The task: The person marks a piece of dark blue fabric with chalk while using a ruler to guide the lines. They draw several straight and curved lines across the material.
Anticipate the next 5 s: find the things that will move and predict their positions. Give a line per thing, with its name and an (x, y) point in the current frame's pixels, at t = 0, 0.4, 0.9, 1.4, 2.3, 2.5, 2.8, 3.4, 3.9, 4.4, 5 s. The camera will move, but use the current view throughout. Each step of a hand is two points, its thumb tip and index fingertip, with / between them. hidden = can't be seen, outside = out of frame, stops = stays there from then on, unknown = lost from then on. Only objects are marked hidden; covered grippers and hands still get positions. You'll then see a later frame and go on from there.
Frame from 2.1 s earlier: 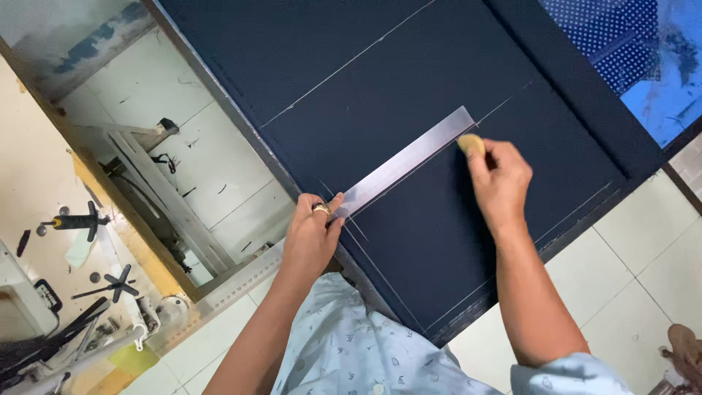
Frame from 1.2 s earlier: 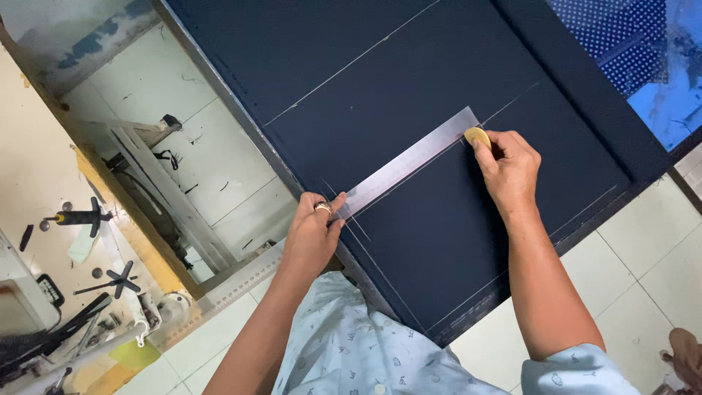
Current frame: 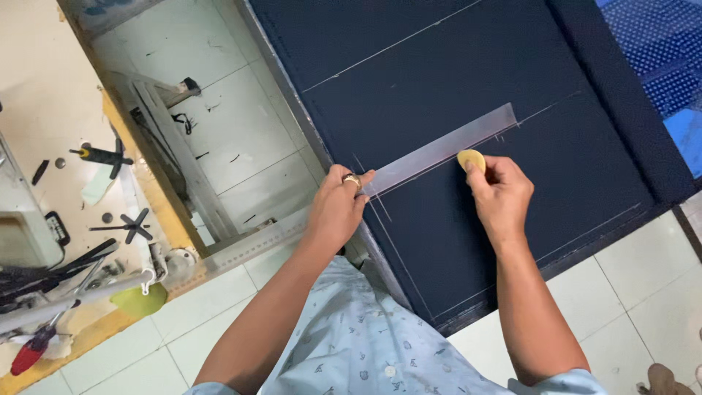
long clear plastic ruler: (342, 202) (340, 201) (338, 200) (309, 179) (281, 241) (289, 238) (301, 223) (324, 254) (358, 327) (334, 337) (203, 44)
yellow tailor's chalk: (472, 161) (464, 163) (459, 166) (450, 150) (427, 191) (429, 190) (428, 189) (493, 207) (533, 260) (517, 269) (439, 122)
left hand: (364, 200)/(372, 174) (366, 200)/(372, 174) (366, 198)/(372, 174) (329, 173)/(325, 159) (306, 228)/(297, 223) (320, 227)/(311, 210) (353, 212)/(350, 188) (374, 238)/(366, 218) (409, 310)/(403, 288) (407, 310)/(399, 281) (273, 3)/outside
right hand: (469, 165)/(475, 163) (462, 165)/(467, 163) (458, 167)/(462, 166) (448, 161)/(456, 156) (426, 196)/(432, 189) (427, 195)/(433, 185) (426, 190)/(433, 182) (493, 207)/(498, 213) (532, 258)/(537, 262) (515, 275)/(527, 285) (437, 121)/(443, 124)

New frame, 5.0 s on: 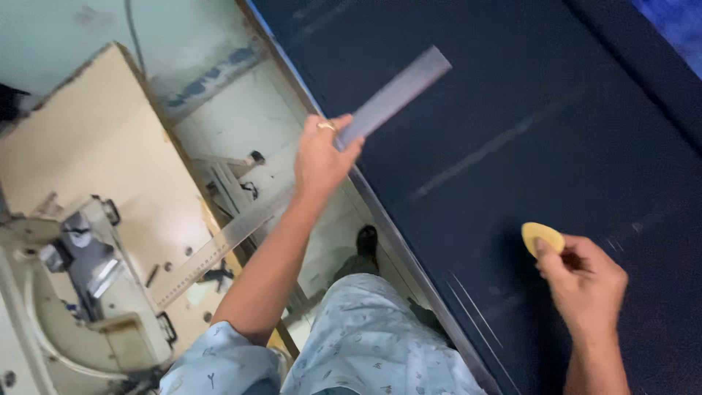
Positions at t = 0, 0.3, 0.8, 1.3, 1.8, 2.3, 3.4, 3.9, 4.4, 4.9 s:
long clear plastic ruler: (298, 183) (245, 100) (243, 89) (228, 95) (314, 187) (304, 205) (313, 248) (328, 37) (425, 135) (418, 111)
yellow tailor's chalk: (542, 239) (450, 150) (403, 55) (366, 3) (511, 124) (543, 169) (485, 155) (452, 252) (532, 285) (550, 274)
left hand: (358, 140)/(348, 119) (290, 61)/(282, 45) (289, 66)/(287, 52) (289, 72)/(286, 54) (370, 170)/(364, 149) (369, 177)/(361, 152) (387, 220)/(382, 198) outside (375, 51)/(357, 20) (377, 51)/(361, 23)
right hand: (541, 240)/(546, 241) (448, 150)/(452, 154) (402, 54)/(406, 60) (363, 8)/(369, 5) (507, 121)/(514, 126) (540, 166)/(545, 171) (481, 159)/(485, 153) (455, 257)/(449, 246) (526, 281)/(523, 279) (550, 275)/(550, 280)

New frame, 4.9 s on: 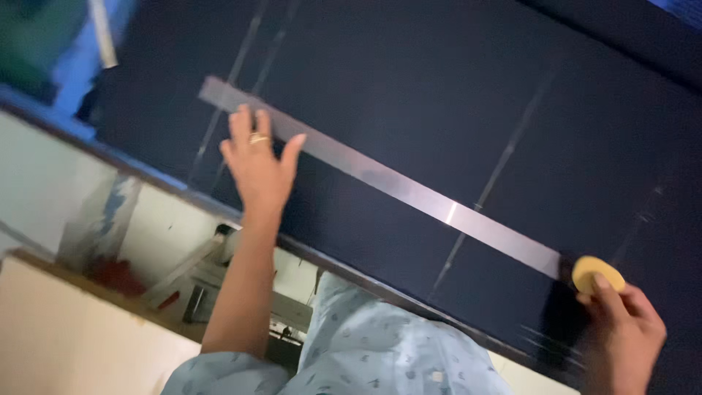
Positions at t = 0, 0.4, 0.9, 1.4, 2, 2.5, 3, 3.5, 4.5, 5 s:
long clear plastic ruler: (384, 180) (402, 181) (396, 180) (381, 174) (389, 179) (547, 255) (605, 280) (593, 272) (604, 275) (597, 275)
yellow tailor's chalk: (597, 275) (589, 271) (594, 273) (294, 92) (386, 157) (675, 321) (683, 348) (690, 354) (526, 217) outside
left hand: (300, 136)/(262, 114) (300, 133)/(263, 112) (302, 135)/(264, 113) (345, 162)/(297, 130) (363, 167)/(294, 127) (501, 243)/(472, 210) (528, 247)/(511, 233) (534, 251)/(513, 232) (563, 269)/(543, 268) (580, 299)/(568, 263)
right hand: (599, 277)/(599, 280) (590, 273)/(590, 282) (596, 273)/(598, 276) (297, 99)/(292, 78) (395, 172)/(383, 162) (678, 328)/(686, 317) (690, 354)/(672, 330) (694, 360)/(691, 336) (529, 223)/(523, 217) outside

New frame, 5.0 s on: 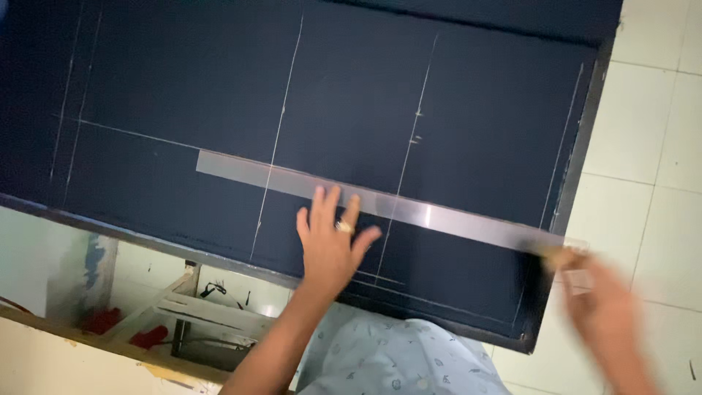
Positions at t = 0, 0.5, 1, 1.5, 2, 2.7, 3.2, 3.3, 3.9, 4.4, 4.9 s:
long clear plastic ruler: (386, 205) (415, 147) (408, 145) (409, 143) (407, 146) (408, 198) (363, 81) (366, 96) (335, 85) (335, 82) (532, 150)
yellow tailor's chalk: (557, 256) (500, 200) (500, 200) (420, 119) (595, 180) (621, 259) (507, 273) (518, 281) (556, 170) (544, 172) (573, 371)
left hand: (377, 230)/(357, 200) (411, 180)/(391, 144) (441, 199)/(429, 155) (441, 198)/(429, 154) (440, 196)/(427, 156) (316, 178)/(299, 170) (406, 80)/(396, 70) (412, 107)/(394, 98) (412, 111)/(398, 98) (414, 110)/(400, 95) (545, 160)/(519, 141)
right hand: (565, 276)/(566, 261) (498, 198)/(504, 197) (498, 198)/(503, 200) (419, 121)/(420, 114) (607, 184)/(593, 176) (627, 262)/(627, 270) (504, 277)/(497, 275) (515, 283)/(504, 284) (548, 177)/(549, 188) (540, 178)/(542, 187) (563, 368)/(569, 363)

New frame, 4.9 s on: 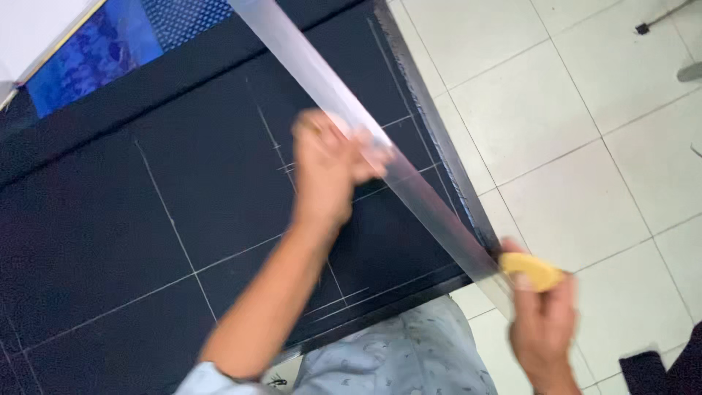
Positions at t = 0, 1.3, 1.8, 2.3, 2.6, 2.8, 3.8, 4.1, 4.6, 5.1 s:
long clear plastic ruler: (356, 128) (473, 272) (476, 270) (478, 274) (479, 275) (478, 277) (443, 256) (379, 176) (351, 105) (354, 91)
yellow tailor's chalk: (531, 271) (540, 318) (546, 315) (483, 226) (472, 217) (470, 219) (526, 342) (496, 243) (471, 222) (462, 213)
left hand: (364, 133)/(333, 133) (429, 203)/(404, 155) (429, 198)/(407, 151) (438, 209)/(427, 201) (463, 252)/(430, 199) (463, 254)/(430, 199) (418, 213)/(373, 163) (392, 203)/(387, 183) (367, 121)/(354, 115) (364, 100)/(350, 94)
right hand: (520, 275)/(526, 265) (536, 320)/(532, 319) (541, 319)/(539, 316) (480, 228)/(480, 220) (474, 219)/(468, 211) (472, 221)/(467, 212) (524, 349)/(523, 342) (493, 248)/(499, 247) (471, 230)/(473, 227) (464, 219)/(466, 218)

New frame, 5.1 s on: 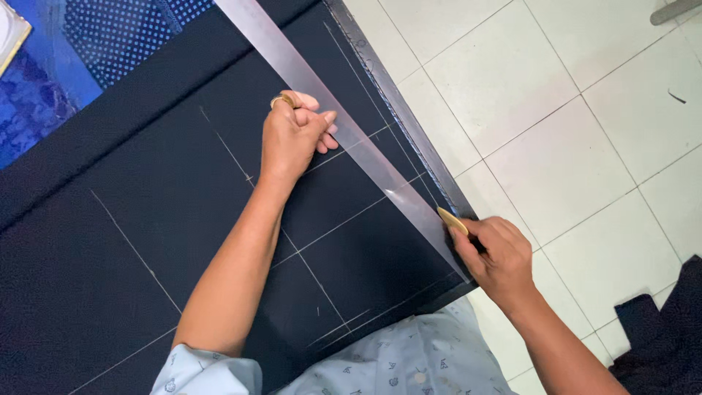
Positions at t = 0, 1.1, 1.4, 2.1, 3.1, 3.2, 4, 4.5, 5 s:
long clear plastic ruler: (320, 104) (328, 86) (231, 149) (174, 277) (126, 251) (126, 245) (123, 157) (49, 211) (123, 277)
yellow tailor's chalk: (452, 222) (362, 84) (458, 35) (323, 163) (278, 187) (277, 189) (241, 183) (302, 247) (566, 245)
left hand: (332, 113)/(316, 107) (337, 95)/(323, 88) (224, 153)/(214, 148) (175, 276)/(173, 284) (157, 240)/(154, 252) (153, 236)/(150, 246) (144, 165)/(139, 168) (46, 214)/(52, 206) (102, 279)/(95, 275)
right hand: (455, 227)/(457, 226) (366, 93)/(378, 104) (453, 51)/(464, 61) (327, 161)/(321, 158) (283, 186)/(277, 186) (283, 187)/(278, 187) (244, 190)/(243, 185) (299, 261)/(302, 239) (560, 255)/(563, 239)

